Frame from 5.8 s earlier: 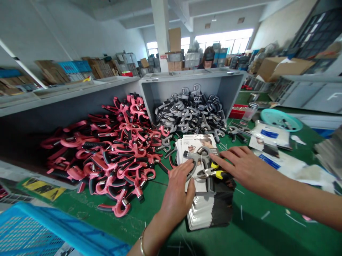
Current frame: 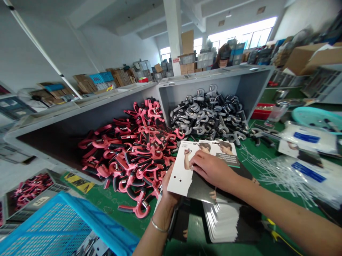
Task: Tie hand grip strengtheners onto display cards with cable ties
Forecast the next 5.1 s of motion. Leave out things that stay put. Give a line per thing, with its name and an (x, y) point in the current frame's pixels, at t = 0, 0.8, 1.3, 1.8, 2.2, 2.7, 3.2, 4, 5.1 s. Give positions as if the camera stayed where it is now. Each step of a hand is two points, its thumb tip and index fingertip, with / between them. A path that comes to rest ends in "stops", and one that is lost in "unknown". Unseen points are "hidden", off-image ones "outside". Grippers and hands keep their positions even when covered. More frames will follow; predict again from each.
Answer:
printed display card: (195, 171) (200, 172) (214, 166) (215, 179) (215, 179) (215, 179) (213, 176) (208, 179) (209, 181)
white cable tie: (191, 164) (205, 154) hidden hidden hidden hidden hidden hidden hidden
white cable tie: hidden hidden (254, 155) (269, 139) (315, 186) (278, 181) (227, 145) (194, 158) (191, 163)
left hand: (175, 161)/(183, 159) (184, 185)/(186, 171) (192, 163)/(190, 156) (185, 152)/(181, 148) (258, 164)/(266, 159) (232, 152)/(228, 152) (191, 161)/(191, 158) (191, 165)/(187, 162) (187, 166)/(183, 160)
right hand: (193, 167)/(192, 168) (212, 153)/(208, 151) (250, 163)/(251, 160) (266, 140)/(263, 141) (264, 172)/(259, 183) (247, 175)/(243, 181) (220, 141)/(221, 143) (193, 158)/(193, 159) (194, 167)/(191, 166)

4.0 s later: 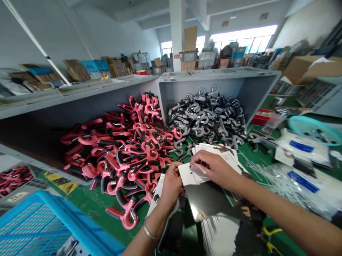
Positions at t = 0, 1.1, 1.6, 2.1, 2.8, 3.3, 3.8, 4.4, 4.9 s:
printed display card: (211, 191) (214, 195) (217, 186) (235, 184) (238, 202) stops
gray hand grip strengthener: hidden hidden (243, 135) (230, 132) (239, 158) (233, 186) stops
white cable tie: hidden hidden hidden hidden hidden hidden (233, 173) (227, 177) (228, 175)
white cable tie: (199, 168) (195, 174) (221, 174) (220, 198) (233, 212) stops
left hand: (191, 171)/(186, 167) (187, 173)/(183, 165) (191, 163)/(191, 161) (209, 198)/(200, 176) (215, 157)/(215, 140) (209, 164)/(217, 159) (226, 172)/(228, 174) (224, 171)/(227, 173) (227, 168)/(225, 172)
right hand: (194, 165)/(193, 166) (195, 175)/(191, 173) (216, 157)/(212, 157) (230, 141)/(231, 137) (255, 157)/(259, 155) (249, 206)/(241, 191) (239, 174)/(237, 180) (230, 181)/(230, 186) (231, 175)/(229, 179)

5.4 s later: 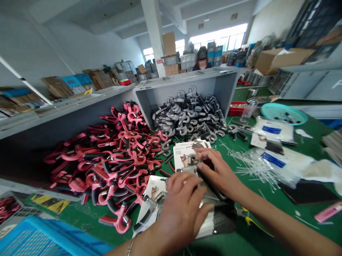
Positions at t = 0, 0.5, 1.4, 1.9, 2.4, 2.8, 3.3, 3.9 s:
yellow-handled cutting pliers: (248, 216) (248, 216) (248, 216) (248, 216) (248, 216) (248, 216) (267, 201) (210, 184)
printed display card: (199, 178) (194, 182) (197, 187) (198, 188) (198, 181) (196, 182) (199, 182) (198, 188)
white cable tie: (189, 194) (185, 196) (192, 188) (193, 185) (192, 185) (181, 188) hidden hidden
left hand: (210, 205)/(207, 190) (178, 192)/(180, 184) (190, 189)/(191, 190) (193, 188)/(191, 194) (192, 196)/(191, 185) (175, 188)/(176, 182) (188, 182)/(183, 162) (191, 183)/(187, 163)
right hand: (202, 164)/(199, 162) (195, 200)/(192, 202) (199, 189)/(201, 193) (194, 189)/(196, 188) (196, 186)/(198, 188) (245, 208)/(240, 189) (271, 196)/(257, 196) (239, 174)/(206, 162)

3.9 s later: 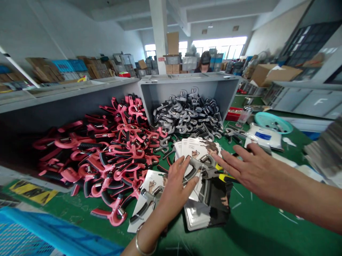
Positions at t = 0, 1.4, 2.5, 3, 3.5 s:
yellow-handled cutting pliers: (221, 171) (210, 177) (243, 201) (240, 210) (240, 210)
printed display card: (202, 179) (201, 179) (165, 176) (148, 199) (142, 189)
gray hand grip strengthener: (201, 171) (200, 174) (158, 176) (143, 202) (138, 201)
printed display card: hidden hidden (209, 168) (209, 168) (202, 164)
left hand: (194, 176)/(191, 158) (190, 174)/(192, 160) (152, 189)/(150, 178) (144, 195)/(145, 186) (177, 167)/(173, 169)
right hand: (239, 169)/(210, 156) (221, 166)/(199, 165) (243, 205)/(241, 191) (236, 162)/(237, 159) (241, 155)/(240, 159)

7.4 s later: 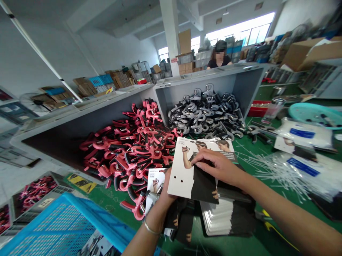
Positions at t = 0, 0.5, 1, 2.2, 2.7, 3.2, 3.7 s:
printed display card: (193, 172) (192, 170) (194, 168) (203, 166) (202, 166) (213, 176) (207, 174)
white cable tie: hidden hidden hidden (254, 158) (275, 146) (241, 135) (206, 146)
right hand: (199, 163)/(193, 165) (199, 164)/(194, 163) (199, 163)/(196, 163) (255, 156)/(252, 155) (279, 146)/(277, 148) (242, 134)/(243, 134) (205, 147)/(203, 145)

